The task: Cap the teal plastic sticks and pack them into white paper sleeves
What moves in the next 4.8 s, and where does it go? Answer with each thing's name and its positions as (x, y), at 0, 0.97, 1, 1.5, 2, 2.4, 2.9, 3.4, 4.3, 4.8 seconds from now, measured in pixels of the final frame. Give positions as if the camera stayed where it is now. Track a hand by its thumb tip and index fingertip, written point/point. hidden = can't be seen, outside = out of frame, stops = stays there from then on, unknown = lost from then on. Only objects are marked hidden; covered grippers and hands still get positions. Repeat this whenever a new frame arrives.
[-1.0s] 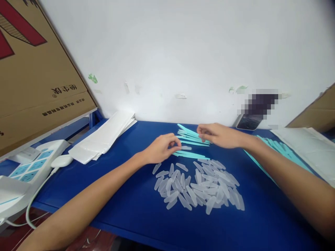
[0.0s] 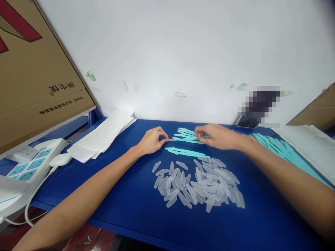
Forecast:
translucent plastic cap: (182, 165) (182, 165) (182, 165) (182, 165) (175, 138) (171, 138) (168, 135) (171, 142) hidden hidden
translucent plastic cap: (171, 168) (171, 168) (171, 168) (171, 168) (171, 168) (171, 168) (171, 168) (171, 168) (176, 170) (169, 141)
teal plastic stick: hidden hidden hidden (190, 152) (182, 149) (186, 141) (186, 139) (184, 143) hidden hidden
teal plastic stick: (189, 154) (189, 154) (189, 154) (189, 154) (189, 154) (189, 154) (189, 154) (189, 154) (189, 154) (188, 144)
left hand: (168, 140)/(168, 141) (170, 140)/(170, 141) (170, 141)/(171, 140) (181, 157)/(180, 157) (173, 140)/(173, 140) (169, 138)/(170, 139) (169, 138)/(170, 134) (176, 143)/(176, 141) (175, 169)/(177, 169) (167, 143)/(168, 142)
right hand: (199, 139)/(200, 141) (192, 142)/(192, 143) (193, 142)/(192, 143) (194, 140)/(195, 140) (192, 152)/(195, 152) (198, 146)/(200, 148) (197, 144)/(200, 144) (192, 144)/(196, 146) (193, 140)/(197, 141) (196, 143)/(198, 144)

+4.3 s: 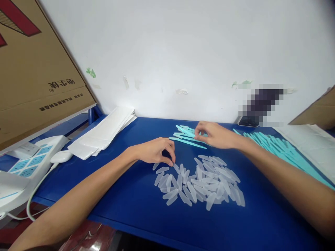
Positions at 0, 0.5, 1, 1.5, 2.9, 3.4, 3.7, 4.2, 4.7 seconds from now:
bunch of capped teal sticks: (187, 132) (187, 132) (187, 132) (185, 137) (184, 128) (214, 116) (205, 118) (187, 130) (186, 132)
white paper sleeve: (103, 131) (103, 131) (103, 131) (103, 131) (116, 103) (128, 101) (133, 107) (142, 118) (140, 116)
translucent plastic cap: (176, 168) (169, 139) (174, 143) hidden hidden hidden hidden hidden hidden
left hand: (176, 167)/(177, 167) (167, 142)/(168, 140) (171, 143)/(171, 144) (171, 139)/(172, 132) (129, 110)/(109, 91) (141, 107)/(136, 101) (142, 110)/(138, 105) (144, 109)/(151, 109) (139, 106)/(152, 107)
right hand: (194, 138)/(197, 139) (196, 141)/(199, 143) (192, 143)/(194, 146) (189, 146)/(197, 144) (187, 132)/(186, 129) (199, 116)/(203, 126) (193, 122)/(201, 130) (187, 135)/(191, 138) (187, 138)/(194, 141)

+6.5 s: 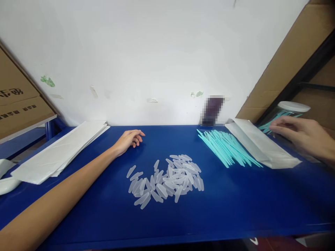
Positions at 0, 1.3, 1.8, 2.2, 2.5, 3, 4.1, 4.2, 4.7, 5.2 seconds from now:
left hand: (142, 131)/(144, 136) (134, 136)/(136, 138) (139, 143)/(140, 144) (144, 146)/(147, 144) (147, 151)/(152, 147) (147, 153)/(151, 151) (135, 140)/(136, 144) (136, 141)/(137, 145) (138, 142)/(139, 143) (140, 146)/(147, 143)

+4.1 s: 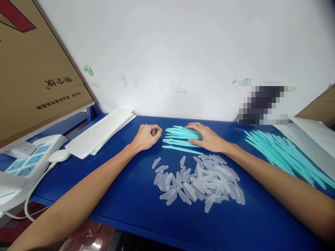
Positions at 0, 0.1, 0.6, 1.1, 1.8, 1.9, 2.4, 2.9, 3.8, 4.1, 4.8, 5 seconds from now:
left hand: (161, 131)/(161, 135) (161, 132)/(162, 136) (163, 133)/(163, 135) (165, 137)/(171, 136) (171, 147)/(174, 143) (171, 148)/(174, 143) (171, 147)/(174, 143) (171, 142)/(175, 136) (173, 149)/(176, 135) (173, 149)/(176, 134) (171, 148)/(176, 140) (171, 148)/(175, 147)
right hand: (188, 140)/(184, 128) (188, 138)/(184, 128) (188, 138)/(184, 129) (188, 137)/(185, 130) (190, 135)/(185, 130) (190, 135)/(185, 130) (191, 133)/(186, 129) (193, 133)/(185, 132) (192, 134)/(185, 134) (190, 137)/(185, 135) stops

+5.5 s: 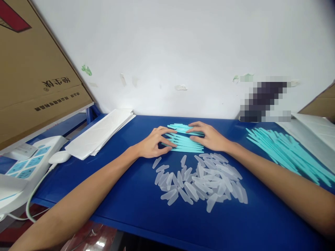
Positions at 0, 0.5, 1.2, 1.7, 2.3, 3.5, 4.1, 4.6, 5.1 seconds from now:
left hand: (172, 149)/(177, 149) (173, 148)/(178, 142) (174, 142)/(175, 131) (174, 140)/(174, 132) (174, 144)/(179, 137) (171, 136)/(173, 127) (167, 130)/(169, 127) (167, 138)/(171, 137) (186, 167)/(188, 163)
right hand: (190, 137)/(185, 134) (190, 136)/(186, 134) (192, 133)/(185, 134) (190, 137)/(181, 135) (194, 131)/(187, 130) (189, 128)/(189, 127) (246, 157)/(265, 153) (194, 134)/(197, 134) (195, 137)/(197, 139)

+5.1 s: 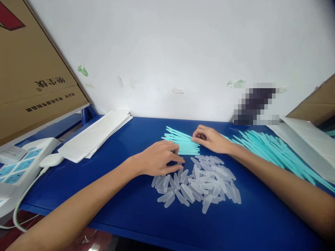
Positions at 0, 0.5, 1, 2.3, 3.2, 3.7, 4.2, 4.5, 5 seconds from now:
translucent plastic cap: (181, 161) (182, 160) (159, 127) (176, 123) stops
translucent plastic cap: hidden hidden hidden hidden (191, 165) (175, 142) (164, 125) (166, 127) (171, 127)
teal plastic stick: (180, 132) (182, 129) (183, 128) (185, 125) (185, 128) stops
left hand: (183, 169)/(185, 165) (180, 158)/(181, 158) (161, 129)/(159, 126) (167, 129)/(169, 123) (188, 165)/(191, 163) (182, 144)/(182, 146) (162, 126)/(163, 126) (163, 127)/(165, 127) (165, 131)/(167, 129)
right hand: (191, 139)/(193, 141) (194, 134)/(197, 138) (197, 132)/(197, 135) (196, 129)/(196, 133) (194, 136)/(191, 136) (194, 134)/(194, 137) (199, 130)/(199, 133) stops

